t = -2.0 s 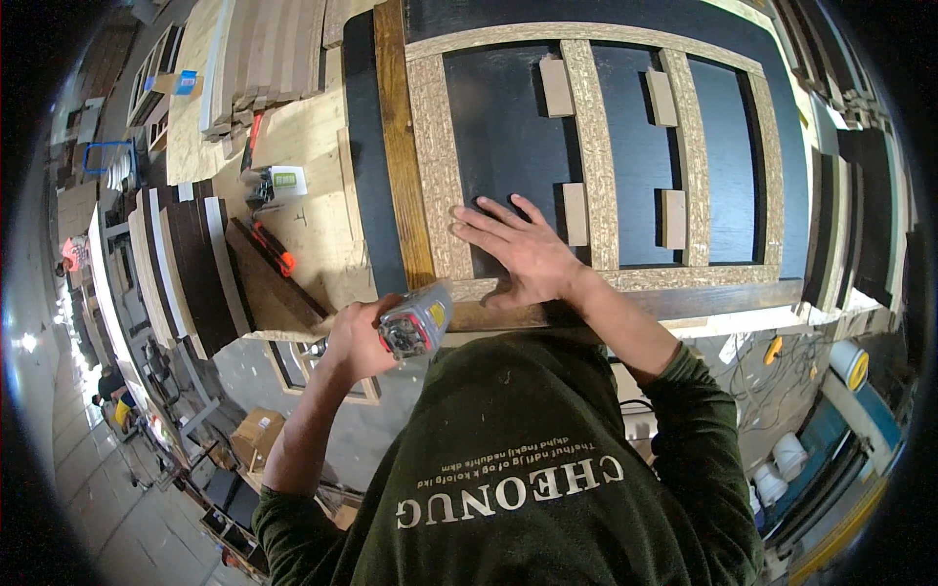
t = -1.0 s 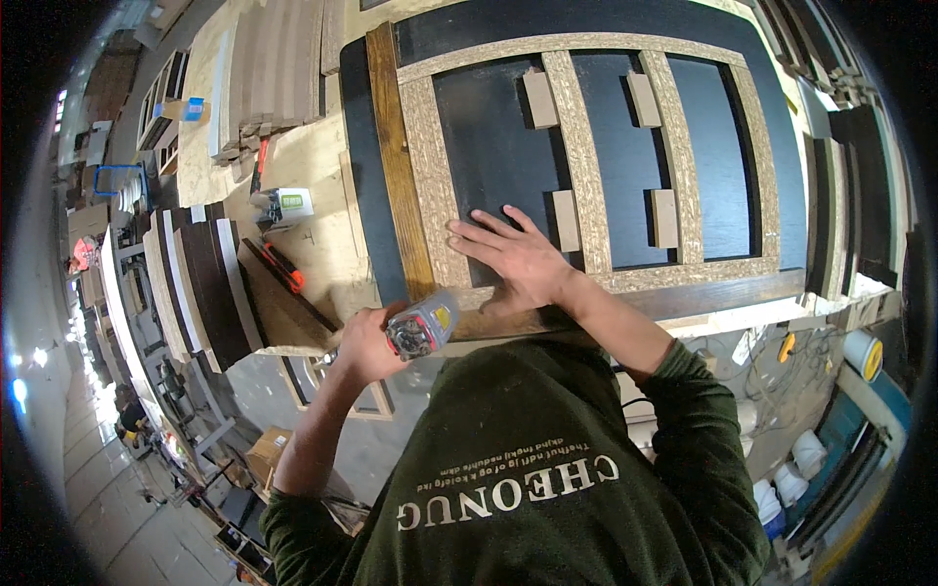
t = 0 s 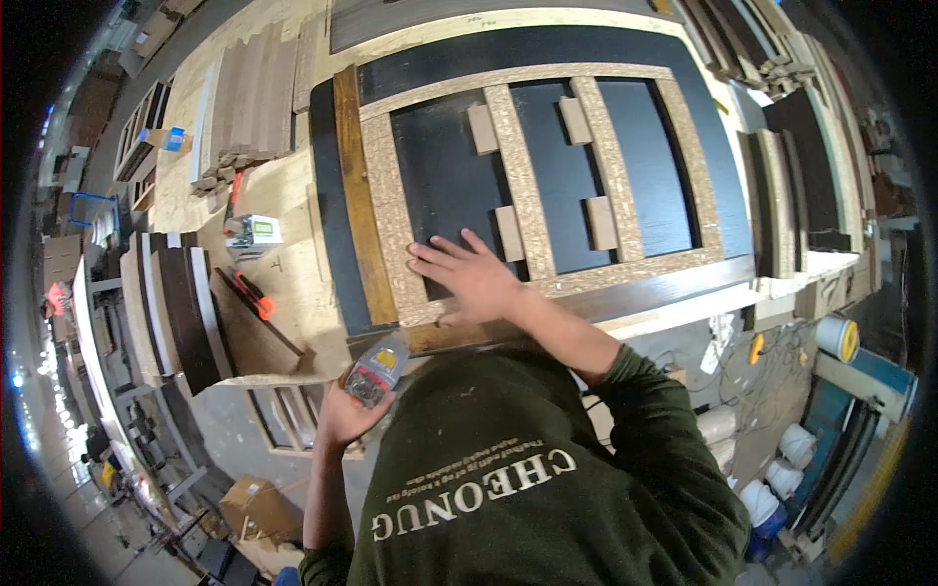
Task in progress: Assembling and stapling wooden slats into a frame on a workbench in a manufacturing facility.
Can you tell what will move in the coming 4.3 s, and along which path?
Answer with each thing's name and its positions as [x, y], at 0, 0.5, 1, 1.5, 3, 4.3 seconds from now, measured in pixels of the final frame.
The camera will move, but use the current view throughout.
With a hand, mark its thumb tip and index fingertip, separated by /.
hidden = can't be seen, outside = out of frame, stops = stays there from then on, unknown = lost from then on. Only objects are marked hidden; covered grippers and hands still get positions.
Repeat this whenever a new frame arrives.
gray and red pneumatic staple gun: [374, 374] [423, 387] [489, 311] [491, 301] [535, 296] [592, 290]
left hand: [392, 398]/[378, 373] [438, 409]/[423, 386] [494, 336]/[475, 309] [500, 327]/[482, 301] [542, 322]/[515, 300] [587, 314]/[580, 271]
right hand: [447, 321]/[418, 262] [555, 302]/[545, 243] [563, 298]/[541, 243] [557, 300]/[536, 246] [641, 281]/[637, 213] unknown

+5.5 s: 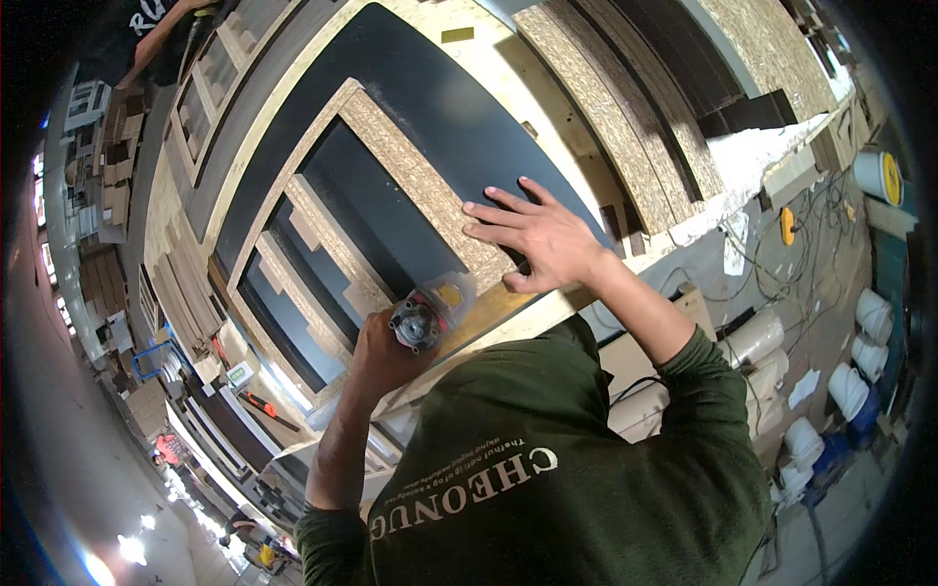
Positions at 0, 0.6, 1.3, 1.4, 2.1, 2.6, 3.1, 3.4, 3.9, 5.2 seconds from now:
gray and red pneumatic staple gun: [428, 314] [429, 309] [443, 306] [443, 305] [456, 291] [383, 347] [378, 394] [375, 404] [320, 407] [295, 405]
left hand: [437, 339]/[428, 314] [442, 328]/[427, 315] [451, 327]/[441, 305] [451, 324]/[440, 299] [458, 319]/[448, 293] [406, 370]/[391, 345] [400, 405]/[385, 389] [394, 416]/[383, 401] [338, 428]/[324, 406] [315, 410]/[316, 406]

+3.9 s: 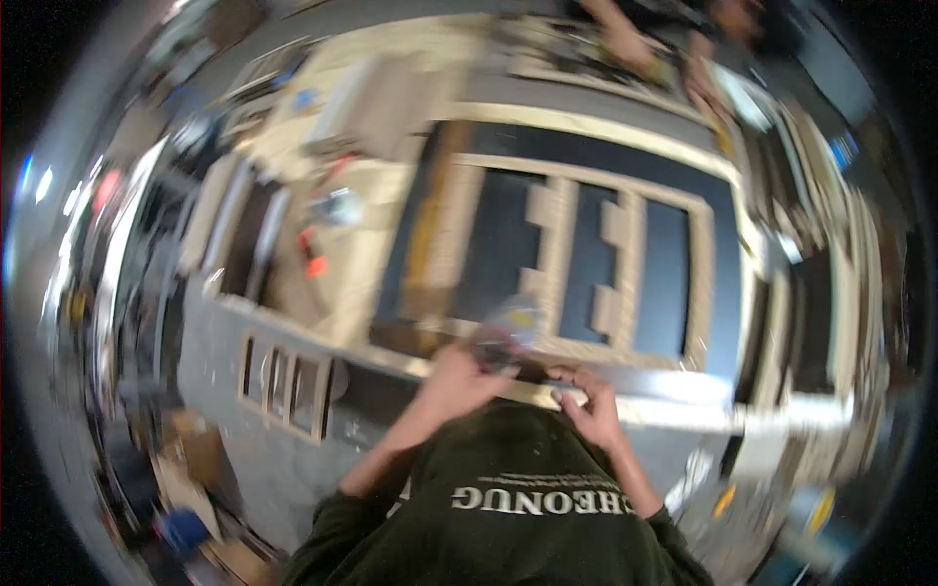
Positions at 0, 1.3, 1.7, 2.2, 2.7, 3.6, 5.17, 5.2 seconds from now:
gray and red pneumatic staple gun: [503, 337] [377, 301] [389, 307] [409, 300] [418, 290] [423, 289] [353, 260] [351, 262]
left hand: [508, 372]/[501, 340] [371, 324]/[365, 321] [363, 348]/[369, 358] [332, 351]/[327, 349] [313, 209]/[314, 214] [332, 199]/[334, 201] [219, 293]/[219, 285] [216, 295]/[216, 286]
right hand: [555, 395]/[555, 374] [358, 333]/[359, 330] [378, 333]/[376, 329] [408, 298]/[408, 315] [414, 300]/[416, 315] [423, 288]/[425, 303] [380, 256]/[373, 296] [382, 253]/[368, 299]

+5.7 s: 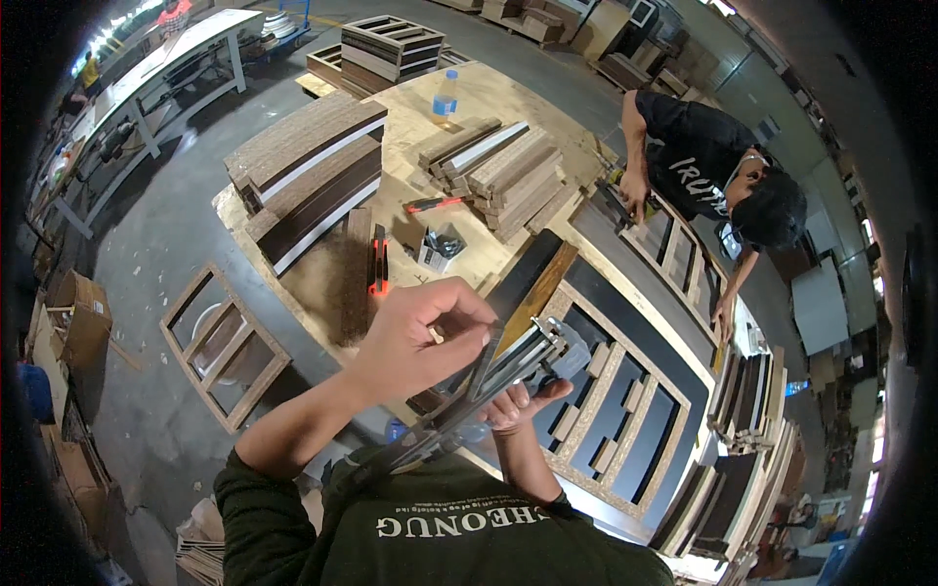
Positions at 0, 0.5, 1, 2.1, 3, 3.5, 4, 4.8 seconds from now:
gray and red pneumatic staple gun: [525, 366] [558, 366] [506, 369] [487, 358] [476, 356] [466, 344] [433, 350] [499, 455]
strip of metal staples: [482, 366] [448, 341] [449, 306] hidden hidden hidden hidden hidden
left hand: [484, 335]/[486, 324] [423, 309]/[424, 294] [425, 265]/[429, 249] [477, 325]/[472, 312] [283, 394]/[357, 384] [305, 382]/[362, 361] [357, 368]/[387, 364] [481, 498]/[458, 459]
right hand: [579, 387]/[524, 403] [615, 368]/[582, 377] [579, 353]/[552, 363] [545, 365]/[493, 388] [545, 341]/[510, 359] [523, 333]/[487, 358] [458, 360]/[440, 382] [484, 497]/[476, 483]

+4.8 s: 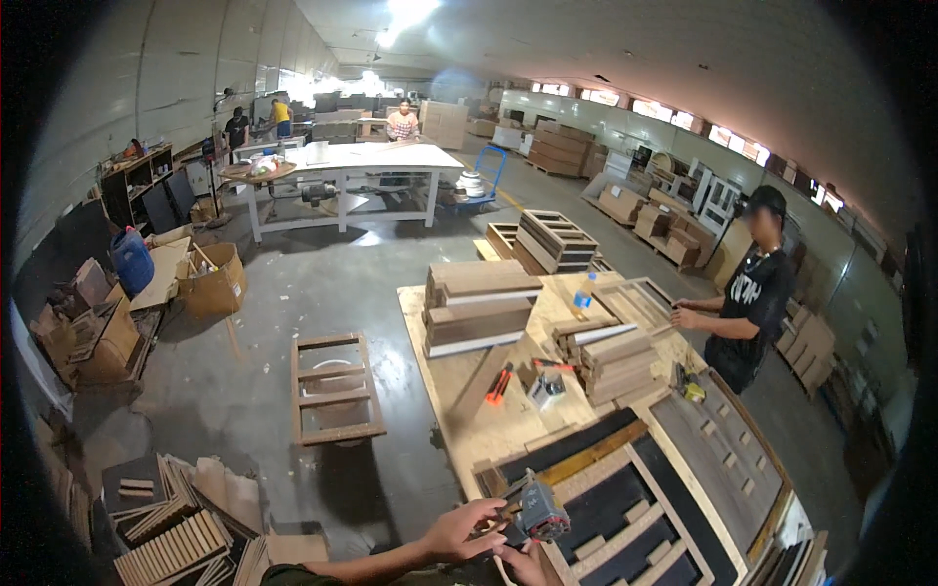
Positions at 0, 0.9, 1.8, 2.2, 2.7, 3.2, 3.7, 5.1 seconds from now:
gray and red pneumatic staple gun: [531, 513] outside outside outside outside outside outside outside
left hand: [501, 536]/[500, 502] outside outside outside outside outside outside outside
right hand: [500, 546]/[500, 535] outside outside outside outside unknown

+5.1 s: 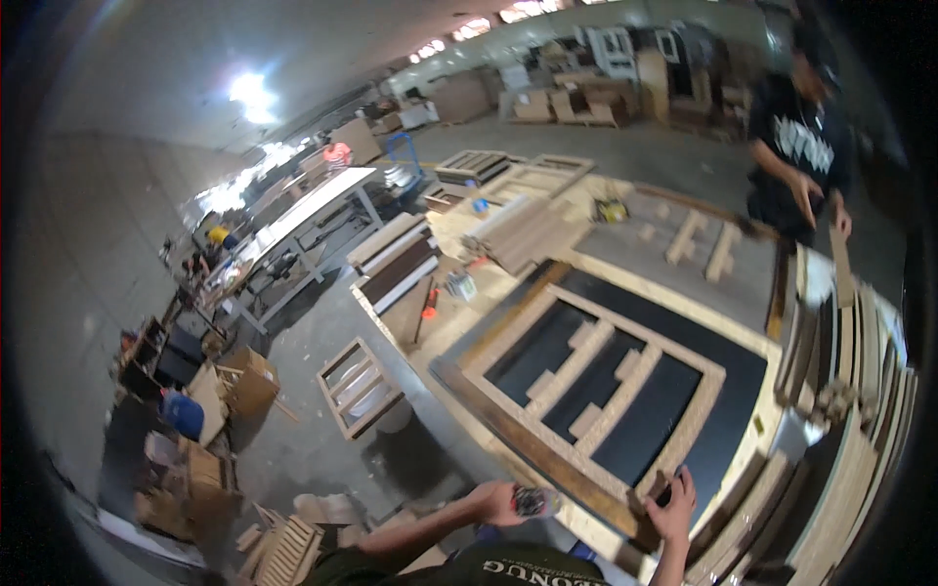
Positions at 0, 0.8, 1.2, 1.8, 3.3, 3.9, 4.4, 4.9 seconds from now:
gray and red pneumatic staple gun: [533, 502] [399, 485] [391, 440] [415, 416] [394, 390] [466, 275] [533, 276] [534, 281]
left hand: [526, 519]/[519, 503] [397, 495]/[397, 489] [395, 453]/[394, 448] [407, 426]/[410, 417] [382, 401]/[393, 392] [456, 284]/[466, 274] [525, 286]/[531, 283] [528, 288]/[530, 284]
right hand: [644, 503]/[669, 477] [444, 458]/[439, 435] [439, 417]/[439, 399] [439, 383]/[441, 370] [584, 337]/[595, 320] [559, 316]/[572, 303] stops

